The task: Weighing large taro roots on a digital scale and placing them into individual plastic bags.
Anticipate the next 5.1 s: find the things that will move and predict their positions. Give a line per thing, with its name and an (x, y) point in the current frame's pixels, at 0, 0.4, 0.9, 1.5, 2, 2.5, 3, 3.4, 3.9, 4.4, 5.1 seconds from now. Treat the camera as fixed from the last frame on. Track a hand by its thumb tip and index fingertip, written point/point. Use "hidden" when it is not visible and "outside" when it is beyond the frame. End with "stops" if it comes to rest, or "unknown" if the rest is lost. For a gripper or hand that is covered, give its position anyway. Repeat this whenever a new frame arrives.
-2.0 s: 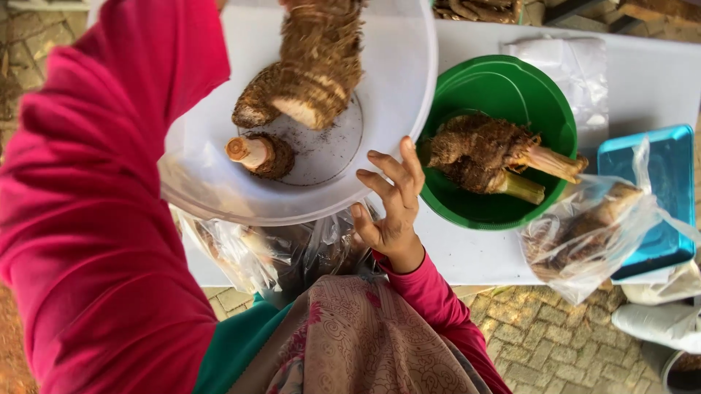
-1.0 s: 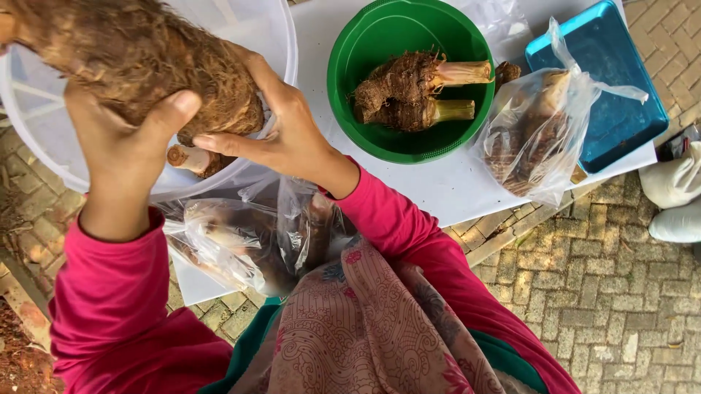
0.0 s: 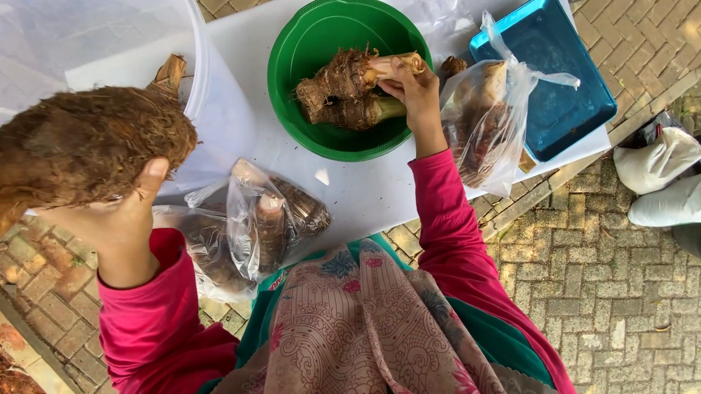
large taro root with tan stalk: (88, 148) (143, 182) (176, 188) (200, 158) (233, 154) (240, 153) (293, 60) (273, 65) (239, 81) (221, 81) (278, 15)
small knobby taro root: (353, 77) (377, 65) (463, 116) (394, 186) (384, 186) (382, 182) (340, 168) stops
taro root with numbered pale stalk: hidden hidden (372, 70) (372, 70) (372, 70) (372, 70) (372, 70) (372, 70) (294, 56) (283, 49) (331, 12)
left hand: (158, 171)/(26, 169) (212, 189)/(114, 168) (246, 202)/(201, 158) (264, 177)/(196, 141) (287, 175)/(248, 140) (291, 173)/(260, 145) (312, 89)/(270, 40) (310, 88)/(258, 48) (271, 98)/(210, 70) (254, 97)/(202, 76) (282, 54)/(245, 10)
right hand: (396, 62)/(390, 60) (444, 61)/(433, 55) (551, 124)/(536, 113) (442, 179)/(429, 174) (416, 169)/(410, 170) (414, 167)/(423, 155) (428, 135)/(432, 132) (348, 103)/(360, 80) (337, 70)/(341, 55) (340, 53)/(343, 31) (398, 34)/(402, 41)

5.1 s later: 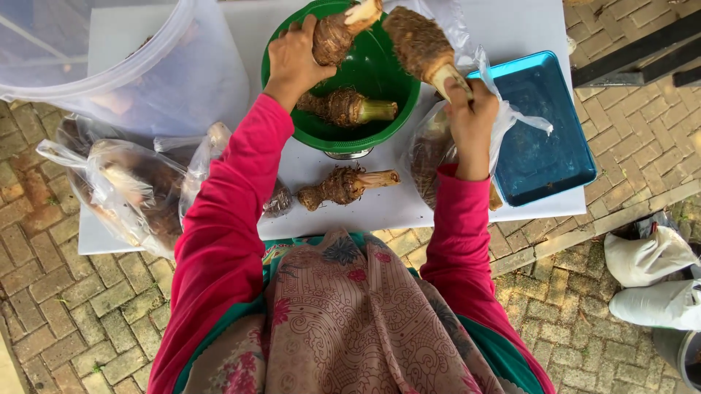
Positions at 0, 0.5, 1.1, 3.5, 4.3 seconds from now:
large taro root with tan stalk: (337, 35) (362, 64) (368, 62) (369, 55) (369, 55)
taro root with numbered pale stalk: (425, 49) (491, 71) (487, 74) (427, 79) (444, 76)
left hand: (332, 70)/(312, 22) (345, 86)/(351, 44) (358, 74)/(360, 37) unknown
right hand: (448, 83)/(450, 90) (497, 129)/(482, 130) (490, 131)/(476, 130) (488, 123)/(472, 126) (494, 132)/(482, 129)

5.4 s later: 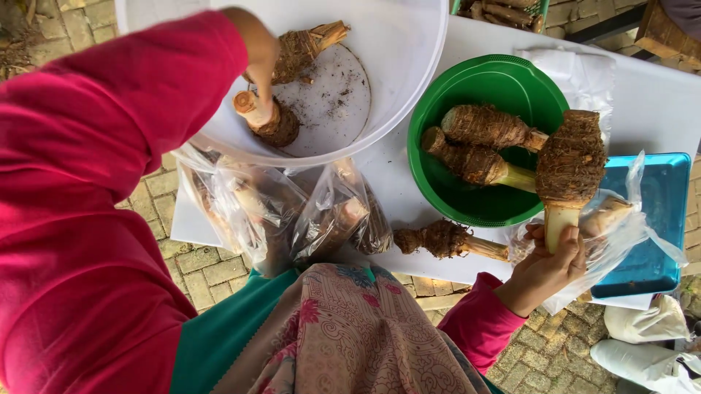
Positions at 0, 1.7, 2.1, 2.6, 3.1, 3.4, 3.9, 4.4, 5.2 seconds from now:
taro root with numbered pale stalk: (570, 166) (558, 163) (557, 170) (561, 177) (559, 177) (536, 168) (542, 184) (557, 188) (478, 201)
short taro root with pinkish stalk: (268, 117) (280, 85) (325, 98) (301, 36) stops
left hand: (266, 100)/(253, 60) (278, 62)/(297, 38) (282, 89)/(303, 79) unknown
right hand: (578, 238)/(564, 223) (571, 234)/(556, 224) (564, 236)/(547, 227) (571, 247)/(560, 238) (579, 242)/(559, 235) (578, 222)/(565, 210) (582, 212)/(562, 204) (579, 219)/(558, 216) (480, 203)/(462, 204)

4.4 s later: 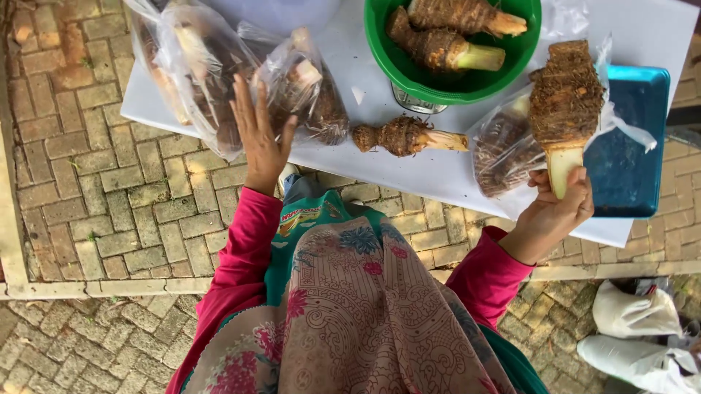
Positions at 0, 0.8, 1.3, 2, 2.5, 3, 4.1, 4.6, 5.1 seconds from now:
small knobby taro root: (405, 137) (405, 137) (405, 137) (405, 137) (405, 137) (405, 137) (423, 137) (364, 114) (347, 110)
taro root with numbered pale stalk: (566, 106) (479, 94) (491, 85) outside outside outside hidden hidden hidden
left hand: (292, 114)/(253, 80) (366, 149)/(371, 124) (366, 147)/(370, 131) (334, 130)/(336, 111) (303, 128)/(306, 107) (353, 168)/(368, 150) (407, 177)/(406, 126) (365, 164)/(370, 137) (353, 155)/(358, 136)
right hand: (583, 174)/(561, 171) (480, 146)/(461, 148) (499, 144)/(484, 140) outside outside unknown

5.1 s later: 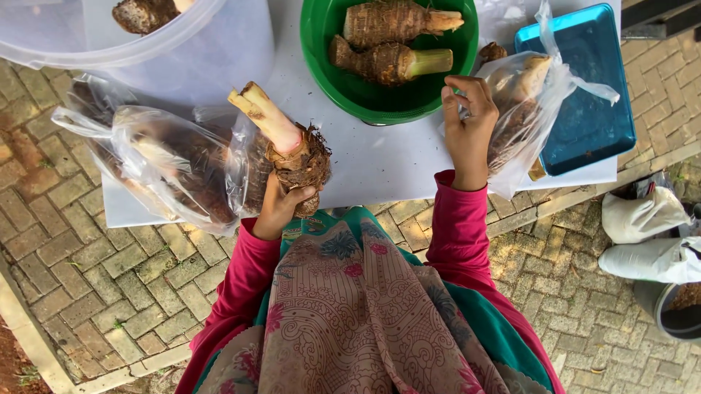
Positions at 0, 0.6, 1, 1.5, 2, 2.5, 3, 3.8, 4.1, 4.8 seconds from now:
small knobby taro root: (294, 151) (325, 158) (378, 168) (397, 148) (392, 144) (378, 153) (351, 155) stops
small clear plastic bag of taro: (252, 164) (252, 164) (252, 164) (252, 164) (252, 164) (252, 164) (252, 164) (245, 145) (244, 137) (243, 135)
left hand: (313, 186)/(312, 167) (337, 196)/(334, 169) (374, 200)/(353, 159) (382, 175)/(371, 133) (368, 177)/(367, 141) (327, 199)/(326, 174) (196, 179)/(194, 176) (247, 182)/(213, 155) (240, 176)/(204, 150) (237, 172)/(198, 146)
right hand: (444, 90)/(446, 80) (435, 142)/(433, 136) (373, 192)/(381, 155) (397, 147)/(406, 133) (404, 134)/(412, 132) (427, 129)/(431, 143) (292, 168)/(304, 132) (272, 177)/(301, 138) (270, 176)/(298, 134) (371, 50)/outside

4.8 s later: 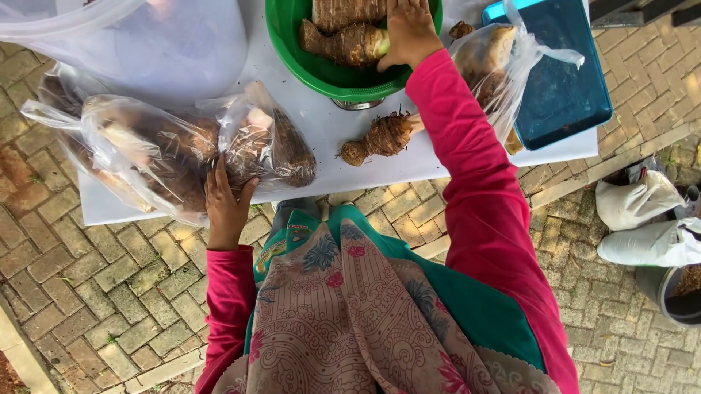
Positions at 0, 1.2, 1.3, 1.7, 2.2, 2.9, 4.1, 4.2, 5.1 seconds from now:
large taro root with tan stalk: (350, 12) (375, 15) (384, 10) (486, 26) (631, 75) (626, 150) (587, 114) (586, 115) (553, 95)
taro root with green stalk: (350, 45) (380, 66) (380, 60) (439, 68) (550, 140) (536, 194) (508, 176) (507, 176) (488, 167)
small clear plastic bag of taro: (263, 142) (277, 165) (278, 165) (275, 167) (242, 155) outside outside outside (349, 5)
left hand: (258, 179)/(220, 154) (278, 117)/(250, 135) (276, 126)/(252, 138) (264, 118)/(264, 120) (226, 156)/(227, 155) outside outside outside unknown
right hand: (380, 59)/outside (431, 54)/(429, 20) (439, 48)/(439, 20) (455, 87)/(505, 64) (506, 159)/(575, 144) (499, 200)/(559, 218) (487, 182)/(531, 178) (487, 183)/(533, 182) (468, 173)/(521, 159)

